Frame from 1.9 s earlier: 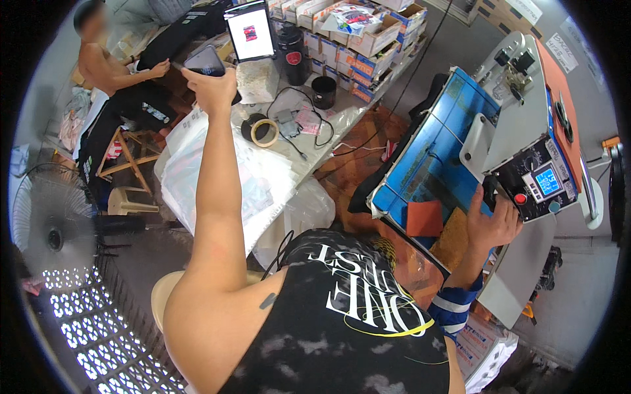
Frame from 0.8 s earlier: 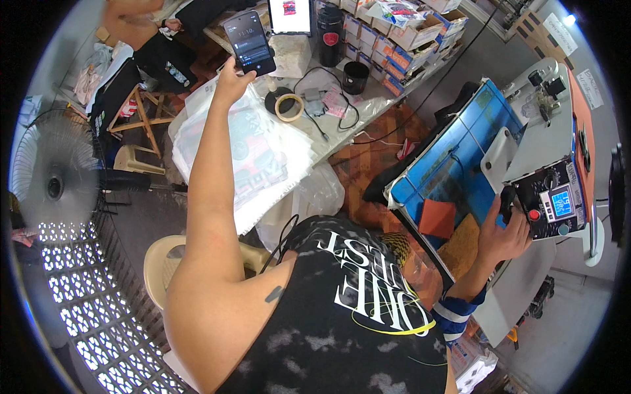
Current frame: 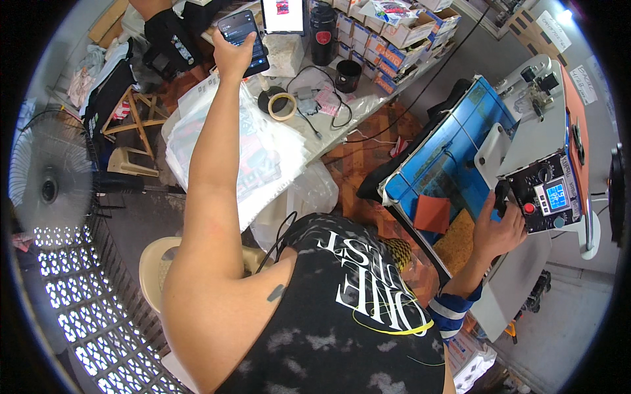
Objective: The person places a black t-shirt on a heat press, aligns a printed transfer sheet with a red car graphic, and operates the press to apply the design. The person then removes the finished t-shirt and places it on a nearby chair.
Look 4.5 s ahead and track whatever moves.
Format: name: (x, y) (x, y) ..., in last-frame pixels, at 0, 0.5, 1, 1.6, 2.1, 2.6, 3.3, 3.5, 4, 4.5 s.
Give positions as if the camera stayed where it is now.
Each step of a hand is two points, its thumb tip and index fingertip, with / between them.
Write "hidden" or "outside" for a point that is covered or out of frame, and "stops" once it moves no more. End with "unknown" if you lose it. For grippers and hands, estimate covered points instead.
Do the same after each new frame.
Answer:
black smartphone: (244, 43) (241, 45) (243, 43) (245, 43) (244, 44) (244, 50) (227, 61) stops
heat press swing head with blue platen: (498, 165) (498, 164) (500, 161) (508, 161) (510, 163) (515, 165) (532, 203) (537, 205) (525, 191) (525, 191)
black t-shirt with red car print: (404, 153) (404, 153) (404, 153) (404, 153) (404, 153) (404, 153) (383, 106) (387, 106) (398, 109) (288, 140)
left hand: (255, 34)/(221, 28) (227, 75)/(225, 67) (243, 67)/(239, 55) (250, 67)/(244, 53) (261, 69)/(237, 47) (257, 73)/(225, 56) (332, 136)/(338, 145) (331, 137)/(338, 147) (310, 121)/(309, 127) (219, 164)/(232, 154)
right hand: (493, 190)/(506, 202) (494, 195)/(506, 202) (493, 193)/(507, 200) (493, 201)/(508, 202) (497, 201)/(510, 195) (504, 216)/(514, 223) (520, 248)/(531, 248) (522, 241)/(534, 246) (416, 221)/(419, 226) (507, 32)/(501, 23)

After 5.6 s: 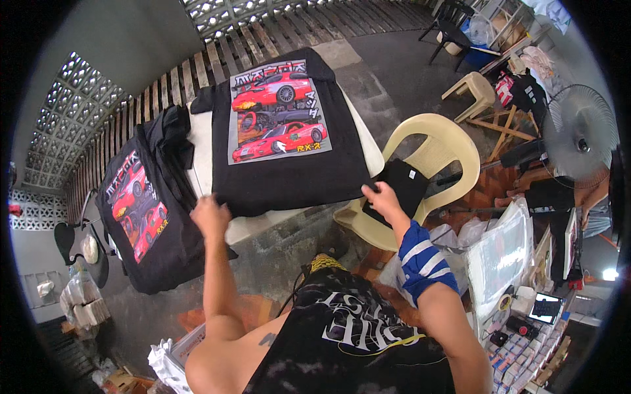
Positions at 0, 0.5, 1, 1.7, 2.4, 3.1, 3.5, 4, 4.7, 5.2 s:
black t-shirt with red car print: (281, 133) (331, 144) (331, 144) (331, 144) (331, 144) hidden hidden hidden hidden hidden
plain black t-shirt: (402, 187) (402, 187) (403, 188) (427, 342) (414, 361) (414, 349) (424, 359) (411, 385) (442, 391) outside
beige paper insert sheet: hidden hidden hidden hidden hidden (432, 255) (447, 279) (447, 279) hidden hidden
left hand: (225, 205)/(216, 198) (317, 190)/(316, 171) (385, 196)/(372, 190) (426, 314)/(447, 313) (416, 349)/(423, 348) (425, 241)/(426, 235) (418, 315)/(425, 319) (422, 362)/(422, 364) (487, 350)/(486, 354) (492, 375)/(491, 377)
right hand: (363, 188)/(369, 187) (407, 324)/(409, 327) (338, 357)/(331, 360) (410, 351)/(409, 357) (385, 368)/(386, 374) (376, 368)/(371, 378) (383, 371)/(382, 380) (380, 389)/(385, 393) outside outside

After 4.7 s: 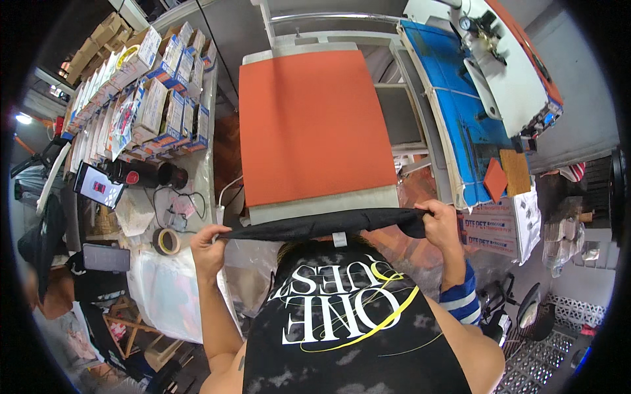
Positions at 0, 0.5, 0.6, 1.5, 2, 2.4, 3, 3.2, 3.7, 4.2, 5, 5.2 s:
plain black t-shirt: (325, 227) (323, 194) (327, 189) (313, 176) (302, 167) (313, 141) (316, 151) (318, 154) (320, 166) (323, 178) (318, 167) (318, 167)
small orange silicone pad: (495, 180) (495, 180) (495, 180) (495, 180) (495, 180) (495, 180) (495, 180) (495, 180) (495, 180) (495, 180) (502, 179) (436, 150)
left hand: (226, 237)/(226, 230) (216, 195)/(217, 191) (218, 193)/(218, 191) (160, 188)/(168, 189) (110, 220)/(122, 211) (217, 124)/(211, 119) (220, 156)/(223, 159) (223, 168)/(224, 180) (227, 204)/(231, 209) (232, 217)/(240, 226) (217, 182)/(218, 183) (300, 163)/(296, 151)
right hand: (425, 214)/(418, 206) (435, 182)/(437, 174) (438, 177)/(438, 173) (498, 152)/(493, 149) (530, 166)/(524, 163) (402, 107)/(408, 115) (416, 130)/(410, 130) (412, 141)/(406, 145) (423, 174)/(417, 178) (417, 195)/(416, 201) (503, 175)/(523, 165) (436, 156)/(436, 139)

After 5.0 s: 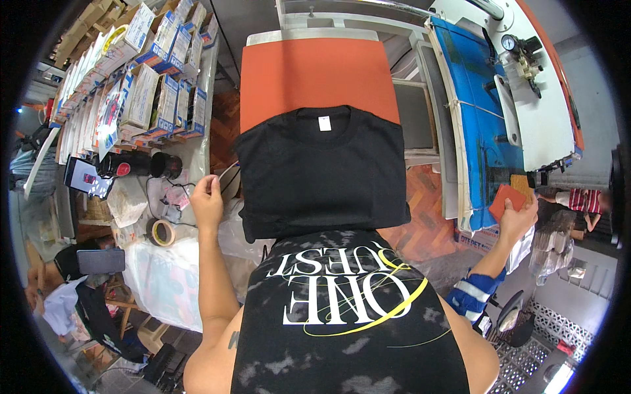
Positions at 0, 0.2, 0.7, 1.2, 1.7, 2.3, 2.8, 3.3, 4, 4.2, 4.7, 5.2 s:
small orange silicone pad: (507, 203) (450, 169) (280, 98) hidden hidden hidden hidden hidden hidden hidden hidden hidden
left hand: (215, 179)/(215, 179) (308, 176)/(306, 162) (261, 105)/(261, 97) (317, 106)/(318, 105) (309, 113)/(306, 107) (311, 115)/(305, 105) (324, 147)/(315, 109) (43, 142)/(47, 141) (73, 109)/(82, 122) (73, 109)/(84, 122) (79, 107)/(81, 123) (82, 112)/(82, 125)
right hand: (509, 199)/(530, 194) (450, 179)/(453, 161) (339, 115)/(340, 107) (337, 115)/(337, 105) (338, 113)/(337, 106) (342, 111)/(343, 102) (327, 137)/(324, 120) (324, 127)/(338, 110) (331, 134)/(343, 116) stops

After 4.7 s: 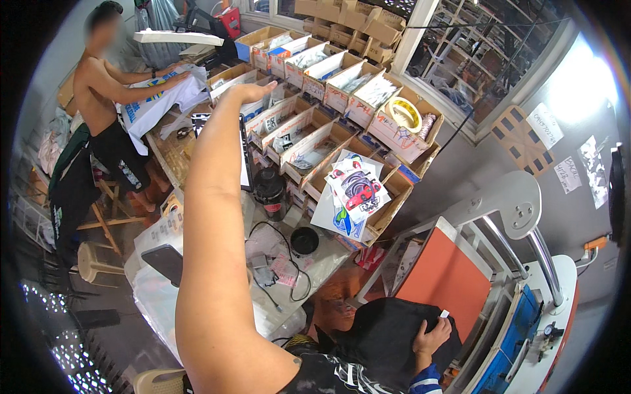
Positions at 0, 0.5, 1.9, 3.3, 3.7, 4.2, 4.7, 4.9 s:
left hand: (277, 83)/(254, 90) (273, 90)/(253, 93) (251, 79)/(246, 74) (266, 82)/(253, 91) (272, 95)/(249, 97) (270, 97)/(250, 97) (276, 93)/(253, 96) (291, 87)/(266, 89)

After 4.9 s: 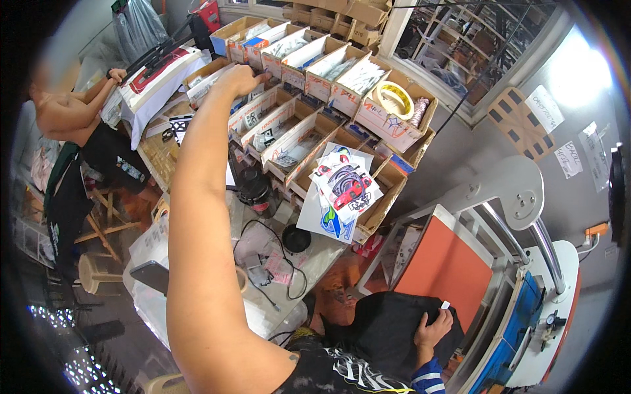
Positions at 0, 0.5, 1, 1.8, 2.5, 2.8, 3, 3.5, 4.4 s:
left hand: (272, 77)/(246, 81) (270, 82)/(240, 86) (272, 82)/(244, 83) (249, 68)/(230, 78) (226, 92)/(233, 80) (228, 81)/(222, 81) (233, 76)/(221, 80) (224, 90)/(224, 81) (224, 77)/(223, 76)

